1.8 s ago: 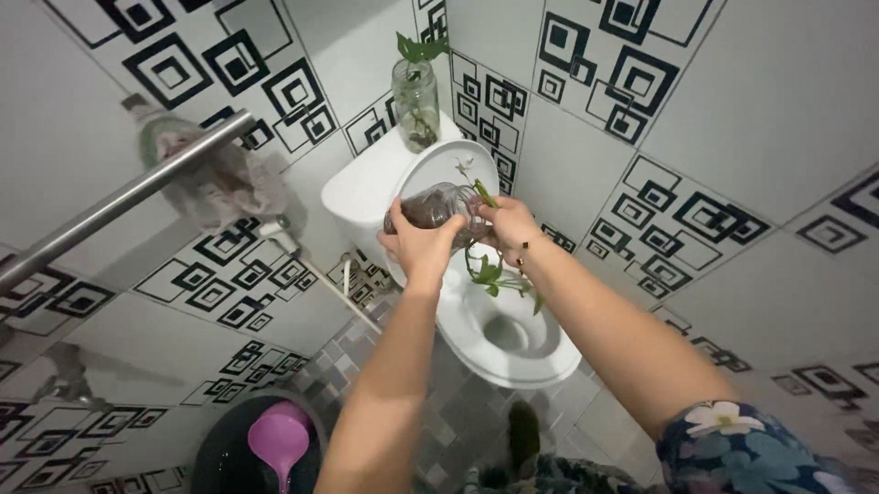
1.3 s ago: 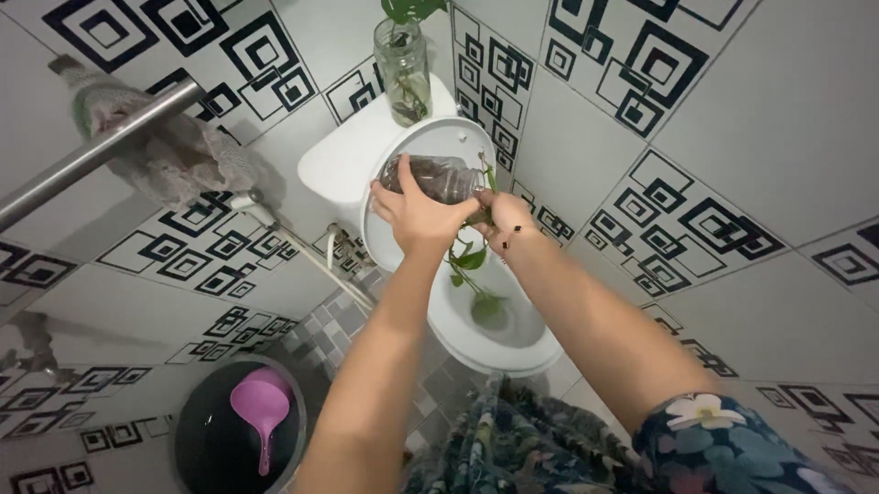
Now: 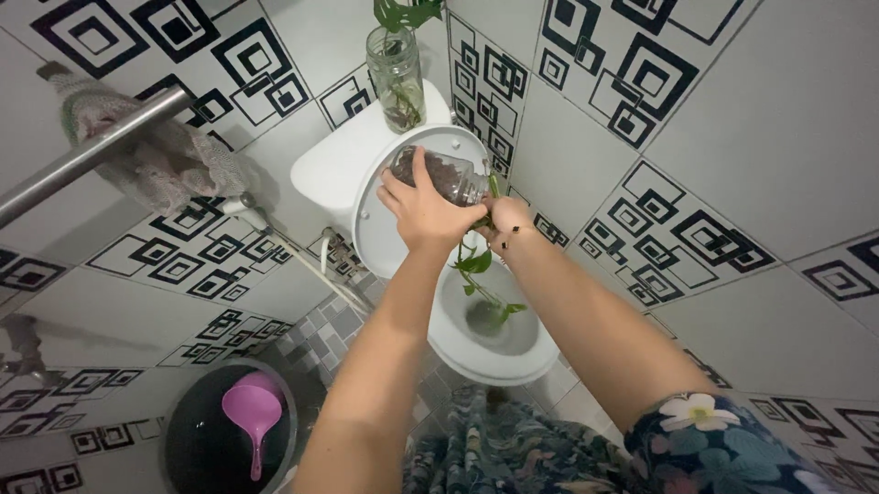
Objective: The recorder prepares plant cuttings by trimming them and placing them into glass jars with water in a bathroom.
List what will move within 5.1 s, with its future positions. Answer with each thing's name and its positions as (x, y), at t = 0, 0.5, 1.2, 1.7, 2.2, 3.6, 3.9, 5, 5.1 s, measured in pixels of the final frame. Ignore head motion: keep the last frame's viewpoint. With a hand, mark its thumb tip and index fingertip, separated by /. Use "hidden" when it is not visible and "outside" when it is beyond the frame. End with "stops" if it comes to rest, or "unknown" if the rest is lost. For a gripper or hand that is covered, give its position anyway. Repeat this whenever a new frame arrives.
small glass jar with brown pebbles: (437, 178) (431, 180) (350, 140) (329, 137) (327, 141) (305, 136) stops
pothos vine cutting: (477, 263) (480, 254) (457, 102) (372, 134) (390, 168) (392, 71) (379, 43) (350, 121) (335, 115)
left hand: (485, 209)/(416, 147) (474, 195)/(399, 154) (338, 105)/(362, 113) (317, 117)/(342, 134) (318, 128)/(341, 136) (318, 120)/(323, 107) (323, 113)/(321, 106) (332, 145)/(323, 125) (327, 140)/(317, 104)
right hand: (486, 199)/(478, 196) (481, 189)/(476, 185) (357, 106)/(362, 95) (331, 99)/(328, 87) (358, 125)/(357, 115) (341, 110)/(326, 90) (310, 97)/(298, 83) (367, 108)/(364, 84) (359, 106)/(358, 85)

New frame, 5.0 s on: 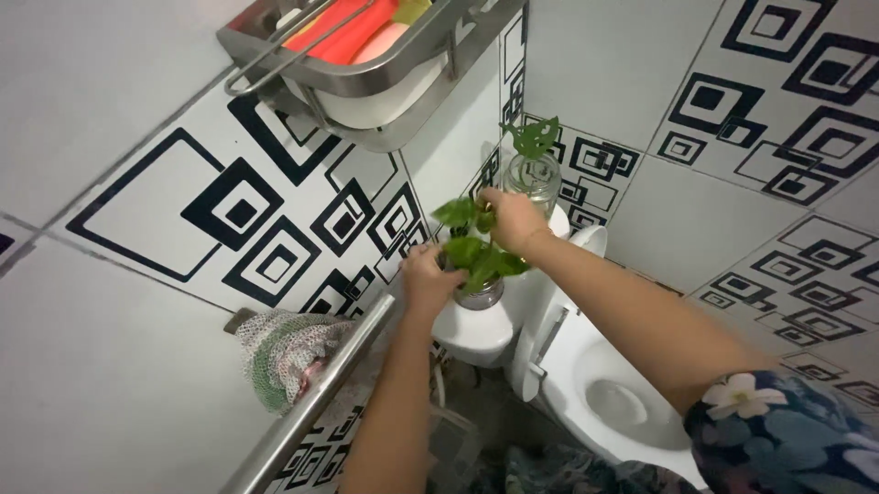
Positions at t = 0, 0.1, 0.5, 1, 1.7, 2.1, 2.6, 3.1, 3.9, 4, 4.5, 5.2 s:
pothos vine cutting: (477, 244) (467, 244) (441, 226) (463, 234) (482, 208) (471, 219) (462, 231) (459, 224) (466, 227) (468, 226) (474, 228) (475, 228)
left hand: (467, 274)/(446, 255) (469, 272)/(444, 237) (457, 237)/(453, 229) (478, 259)/(472, 244) (469, 266)/(435, 207) (472, 276)/(459, 262) (471, 262)/(458, 259) (469, 260)/(458, 263) (460, 258)/(461, 266) (458, 259)/(461, 265) (467, 274)/(464, 269) (450, 266)/(452, 265)
right hand: (492, 226)/(482, 205) (491, 228)/(481, 207) (472, 230)/(474, 227) (490, 240)/(488, 229) (511, 231)/(508, 216) (495, 239)/(495, 224) (498, 242)/(497, 226) (502, 284)/(494, 276) (495, 297)/(492, 290) (502, 294)/(496, 293) (502, 292)/(488, 295) (519, 267)/(512, 265)

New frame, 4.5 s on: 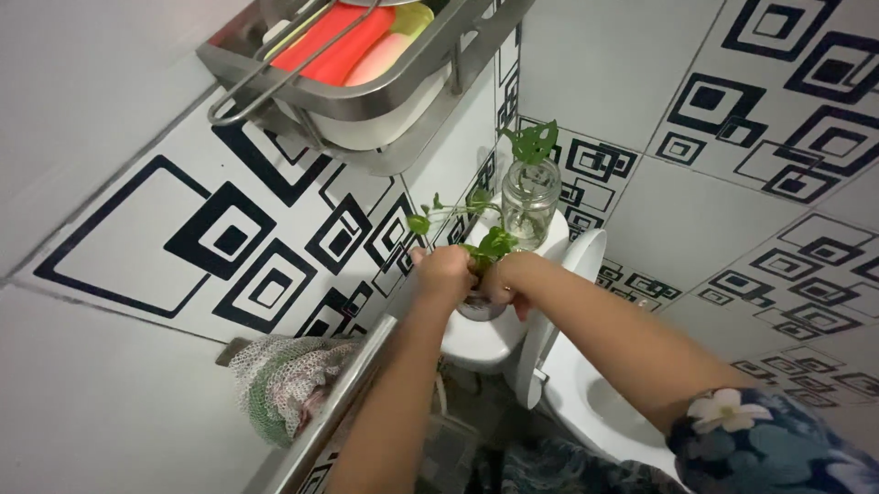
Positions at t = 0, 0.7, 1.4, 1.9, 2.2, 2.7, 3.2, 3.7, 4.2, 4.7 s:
tall clear glass jar: (529, 203) (529, 203) (529, 203) (533, 202) (531, 198) (684, 144) (781, 291) (732, 382) (661, 386) (689, 368)
monstera cutting with holed leaf: (532, 143) (532, 143) (532, 143) (532, 143) (533, 140) (638, 21) (687, 140) (636, 268) (802, 213) (855, 204)
left hand: (469, 281)/(465, 276) (451, 274)/(454, 273) (467, 285)/(472, 285) (465, 280)/(472, 271) (476, 286)/(481, 278) (550, 222)/(572, 224) (612, 290)/(660, 277) (614, 392)/(601, 360) (593, 403)/(573, 381) (614, 386)/(586, 362)
right hand: (505, 299)/(491, 302) (523, 273)/(515, 271) (506, 246)/(503, 243) (541, 220)/(542, 189) (539, 206)/(531, 194) (705, 145)/(719, 121) (794, 256)/(752, 183) (729, 290)/(692, 292) (785, 220)/(767, 230) (865, 193)/(872, 165)

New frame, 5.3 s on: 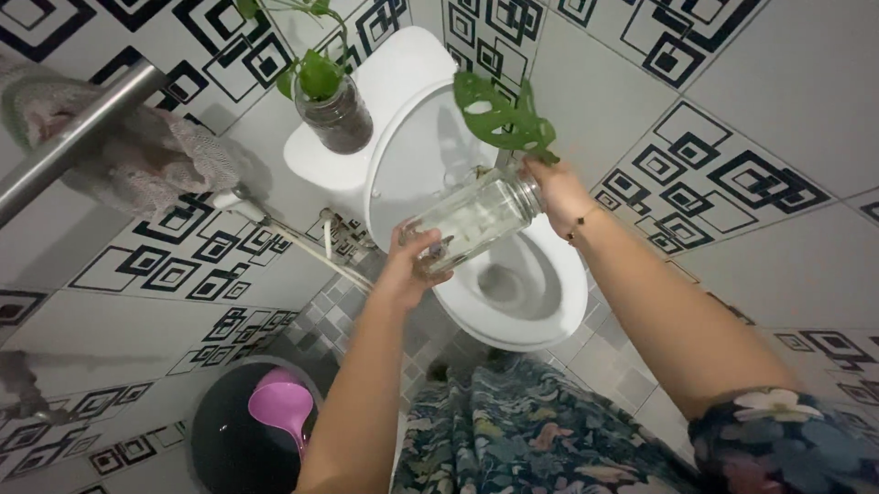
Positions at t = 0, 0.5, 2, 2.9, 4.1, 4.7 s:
tall clear glass jar: (471, 222) (469, 235) (456, 243) outside outside outside
monstera cutting with holed leaf: (508, 123) (481, 170) (471, 142) outside outside outside
pink plastic water dipper: (280, 403) (280, 403) (280, 403) (280, 403) (287, 382) (242, 424)
left hand: (435, 232)/(416, 218) (436, 240)/(415, 225) (413, 270)/(400, 250) outside outside outside
right hand: (528, 158)/(516, 162) (522, 170)/(502, 170) (517, 166)/(514, 172) outside (296, 411)/(310, 411) (305, 408)/(289, 394)

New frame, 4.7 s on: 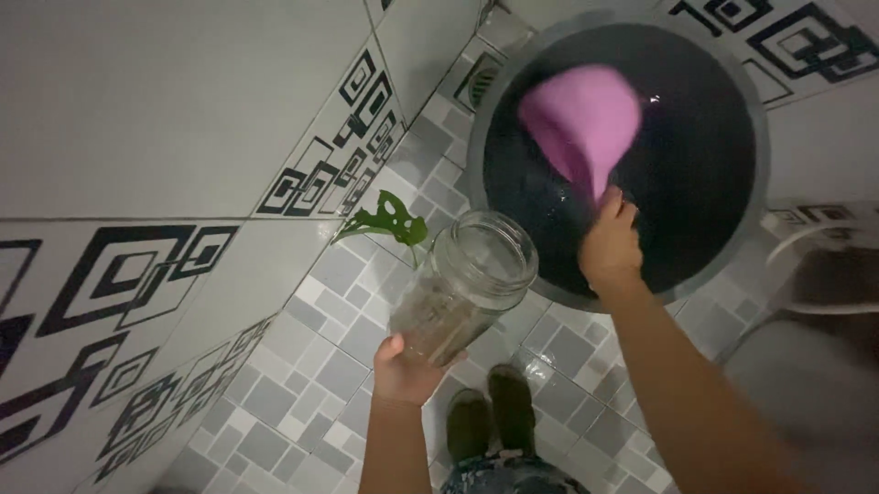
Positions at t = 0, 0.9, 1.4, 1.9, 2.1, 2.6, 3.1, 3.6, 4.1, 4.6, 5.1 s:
tall clear glass jar: (460, 292) (677, 430) hidden hidden hidden hidden hidden hidden hidden hidden hidden
monstera cutting with holed leaf: (386, 224) (637, 265) hidden hidden hidden hidden hidden hidden hidden hidden hidden
pink plastic water dipper: (582, 126) outside hidden hidden hidden hidden outside stops
left hand: (397, 336)/(437, 294) (559, 457)/(603, 404) unknown
right hand: (595, 225)/(617, 192) outside unknown

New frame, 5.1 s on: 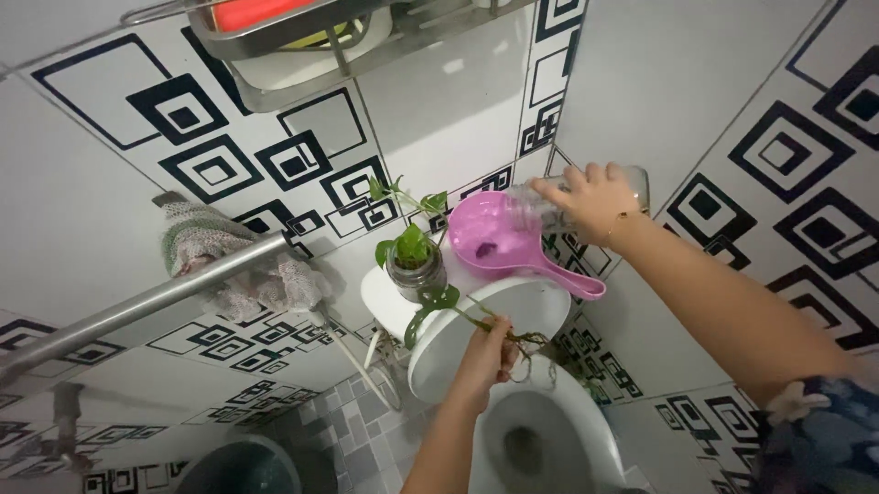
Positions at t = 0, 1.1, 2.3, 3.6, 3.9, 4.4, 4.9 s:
tall clear glass jar: (577, 200) (675, 464) outside outside outside (171, 466) (165, 467)
monstera cutting with holed leaf: (442, 310) (447, 405) outside outside (125, 476) (163, 446) (154, 447)
left hand: (503, 315)/(511, 337) (517, 402)/(528, 394) outside outside outside (177, 491)/(174, 486) (171, 487)/(169, 481)
right hand: (582, 231)/(530, 183) (663, 484)/(613, 396) outside outside/(158, 476) (81, 452)/(43, 435) (75, 450)/(59, 459) (67, 451)/(54, 457)

